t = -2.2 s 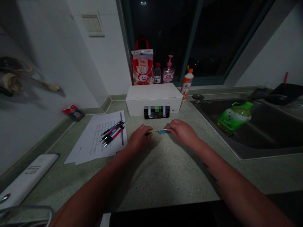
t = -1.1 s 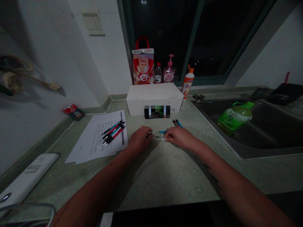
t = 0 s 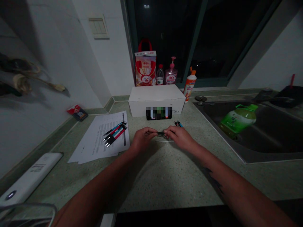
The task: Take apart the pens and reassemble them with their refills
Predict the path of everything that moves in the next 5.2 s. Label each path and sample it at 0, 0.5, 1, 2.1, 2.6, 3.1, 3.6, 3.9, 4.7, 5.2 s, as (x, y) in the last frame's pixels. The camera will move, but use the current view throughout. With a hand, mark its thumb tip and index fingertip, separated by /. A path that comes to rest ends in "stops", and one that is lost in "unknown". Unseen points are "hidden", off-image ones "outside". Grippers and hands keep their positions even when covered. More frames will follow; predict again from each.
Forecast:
black pen grip section: (160, 133) (160, 131) (161, 133) (162, 134) (161, 134) (162, 133) (162, 132) (163, 135) (165, 146) (165, 146)
left hand: (156, 133)/(156, 133) (155, 132)/(155, 133) (156, 133)/(156, 134) (156, 135)/(156, 134) (158, 134)/(157, 134) (157, 134)/(156, 133) (157, 133)/(156, 133) (158, 138)/(159, 138) (154, 137)/(156, 139) (153, 137)/(155, 140)
right hand: (165, 131)/(165, 137) (162, 134)/(162, 132) (163, 135)/(162, 134) (163, 136)/(163, 135) (163, 133)/(162, 135) (162, 136)/(161, 133) (162, 135)/(161, 133) (164, 133)/(164, 136) (171, 140)/(171, 142) (171, 139)/(171, 141)

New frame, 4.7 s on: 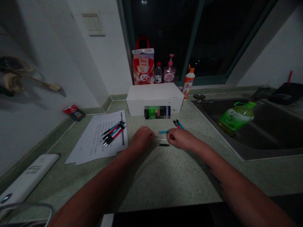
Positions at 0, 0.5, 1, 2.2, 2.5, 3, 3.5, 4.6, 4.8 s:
thin white pen refill: (161, 139) (161, 138) (160, 139) (163, 140) (163, 140) (163, 140) (163, 140) (156, 129) (157, 125)
left hand: (153, 136)/(155, 138) (152, 136)/(154, 139) (153, 138)/(156, 141) (155, 136)/(156, 133) (151, 134)/(152, 131) (154, 134)/(155, 135) (154, 135)/(155, 133) (149, 129)/(150, 130) (153, 129)/(152, 123)
right hand: (170, 139)/(170, 141) (170, 137)/(170, 140) (167, 139)/(167, 141) (169, 134)/(168, 133) (168, 135)/(166, 134) (166, 136)/(165, 135) (166, 133)/(163, 130) (170, 130)/(160, 127) (171, 130)/(160, 125)

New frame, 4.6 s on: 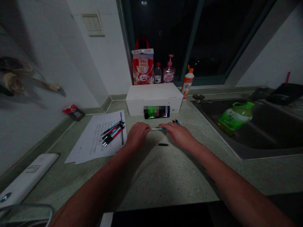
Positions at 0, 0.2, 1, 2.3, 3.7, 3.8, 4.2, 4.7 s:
thin white pen refill: (155, 129) (157, 125) (158, 122) hidden hidden hidden hidden hidden
black pen grip section: (163, 144) (163, 144) (148, 123) (155, 131) (155, 131) (156, 132) (155, 131) (161, 137)
left hand: (149, 129)/(150, 130) (152, 129)/(152, 123) (144, 125)/(146, 123) (151, 132)/(153, 132) (153, 131)/(152, 129) (152, 131)/(152, 130) (151, 131)/(152, 131) (160, 142)/(159, 142)
right hand: (169, 130)/(159, 127) (170, 130)/(159, 125) (172, 128)/(161, 122) (164, 133)/(158, 132) (164, 132)/(159, 132) (164, 132)/(158, 132) (165, 129)/(164, 128) (165, 125)/(163, 118)

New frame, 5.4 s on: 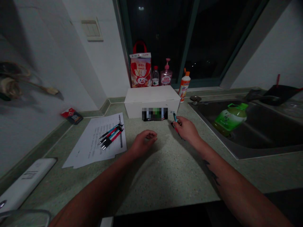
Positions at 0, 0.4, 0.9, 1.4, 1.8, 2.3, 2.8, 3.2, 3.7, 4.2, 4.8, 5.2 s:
blue pen barrel: (175, 118) (178, 124) stops
red pen barrel: (115, 136) (115, 136) (129, 136) (143, 135) (154, 135) (159, 131) (157, 135) (158, 135) (158, 135) (157, 134) (159, 136) (162, 132)
black pen grip section: hidden hidden hidden hidden hidden (150, 133) (149, 135) (150, 137) (150, 136) (149, 136) (142, 132) (142, 133)
left hand: (155, 138)/(155, 136) (148, 132)/(149, 131) (119, 129)/(119, 129) (137, 131)/(137, 131) (152, 138)/(153, 134) (148, 130)/(148, 139) (152, 135)/(153, 137) (152, 135)/(153, 138) (151, 134)/(151, 138) (154, 137)/(156, 136) (145, 131)/(147, 132) (146, 131)/(147, 132)
right hand: (174, 122)/(173, 118) (174, 126)/(178, 124) (175, 128)/(179, 127) (170, 125)/(170, 124) (160, 133)/(159, 134) (163, 132)/(159, 131) (159, 135)/(158, 139) (158, 137)/(157, 139) (158, 136)/(156, 136) (159, 135)/(156, 134) (161, 136)/(158, 136) (165, 132)/(161, 132)

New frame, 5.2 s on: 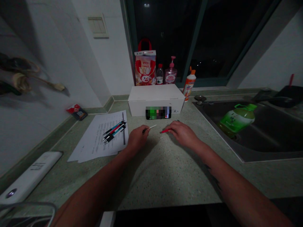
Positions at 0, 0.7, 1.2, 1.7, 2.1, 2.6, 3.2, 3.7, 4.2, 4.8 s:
thin white pen refill: (152, 127) (159, 136) (162, 132) (163, 141) stops
black pen grip section: (145, 131) (152, 138) (150, 134) (152, 138) (155, 135) (160, 132) (160, 133) (160, 133) (163, 143) (163, 133)
left hand: (149, 130)/(150, 131) (158, 137)/(160, 137) (154, 134)/(156, 135) (155, 138)/(156, 137) (163, 141)/(163, 133) (156, 133)/(155, 132) (156, 133)/(156, 133) (157, 134)/(156, 134) (147, 137)/(150, 139) (158, 135)/(157, 135)
right hand: (168, 131)/(164, 132) (161, 136)/(160, 135) (168, 131)/(167, 133) (172, 141)/(170, 142) (159, 141)/(158, 141) (164, 131)/(165, 137) (161, 133)/(161, 135) (162, 133)/(160, 135) (162, 146)/(159, 145) (163, 135)/(161, 134)

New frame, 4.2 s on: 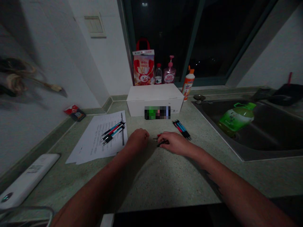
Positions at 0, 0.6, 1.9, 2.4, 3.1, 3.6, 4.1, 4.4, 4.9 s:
black pen grip section: (163, 143) (162, 133) (162, 132) (161, 132) (165, 149) stops
left hand: (146, 137)/(149, 139) (157, 135)/(156, 135) (156, 134)/(155, 133) (155, 133)/(155, 133) (156, 141)/(158, 140) (152, 139)/(154, 142) (153, 139)/(155, 143) (156, 139)/(157, 140) (156, 136)/(157, 138)
right hand: (161, 146)/(158, 145) (162, 135)/(160, 134) (160, 135)/(159, 131) (161, 135)/(160, 134) (168, 138)/(168, 141) (169, 138)/(168, 141) (166, 139)/(167, 141) (163, 135)/(163, 133) (167, 135)/(167, 135)

